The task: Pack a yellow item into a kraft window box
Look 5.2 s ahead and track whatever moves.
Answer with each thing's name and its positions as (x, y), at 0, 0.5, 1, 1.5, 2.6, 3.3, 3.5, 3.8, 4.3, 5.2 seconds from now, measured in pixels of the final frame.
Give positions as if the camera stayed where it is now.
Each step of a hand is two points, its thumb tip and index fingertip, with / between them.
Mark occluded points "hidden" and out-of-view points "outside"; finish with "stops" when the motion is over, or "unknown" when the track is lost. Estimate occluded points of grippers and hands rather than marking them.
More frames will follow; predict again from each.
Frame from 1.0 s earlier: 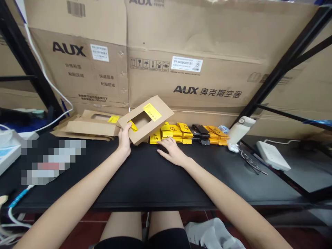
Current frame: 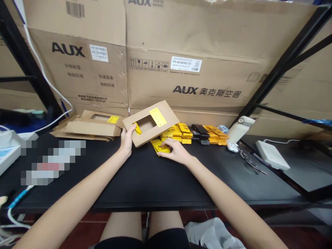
kraft window box with yellow label: (150, 123) (150, 123) (152, 125) (154, 126) (157, 129) (160, 130) (159, 131) (160, 130) (160, 131) (162, 133)
yellow packet: (160, 146) (164, 143) (173, 145) (173, 137) (189, 128) (189, 133) stops
left hand: (136, 124)/(135, 123) (136, 124)/(134, 123) (137, 126)/(136, 123) (139, 126)/(138, 124) (143, 128)/(141, 125) (144, 129)/(142, 127) (144, 129)/(142, 127) (144, 129)/(142, 127) (144, 130)/(142, 127) (145, 130)/(146, 127)
right hand: (159, 153)/(162, 148) (172, 141)/(167, 139) (176, 130)/(170, 136) (176, 133)/(175, 131) (188, 126)/(191, 123) (188, 126)/(187, 126) (186, 129)/(187, 125) (186, 128)/(185, 126) (188, 132)/(184, 126) (185, 131)/(183, 128)

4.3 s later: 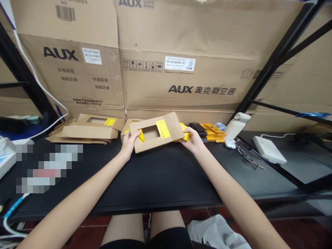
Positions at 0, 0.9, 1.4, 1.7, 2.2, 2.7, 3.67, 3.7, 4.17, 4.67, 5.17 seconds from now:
yellow packet: (185, 133) (186, 132) (161, 133) (160, 133) (161, 134) (159, 134) hidden hidden hidden hidden (157, 132)
right hand: (184, 131)/(181, 125) (181, 130)/(179, 127) (176, 131)/(177, 129) (176, 131)/(176, 130) (176, 130)/(175, 132) (175, 134)/(174, 133) (172, 139)/(172, 130) (171, 139)/(172, 130) (171, 142)/(171, 130) (171, 140)/(171, 129) (171, 139)/(171, 130)

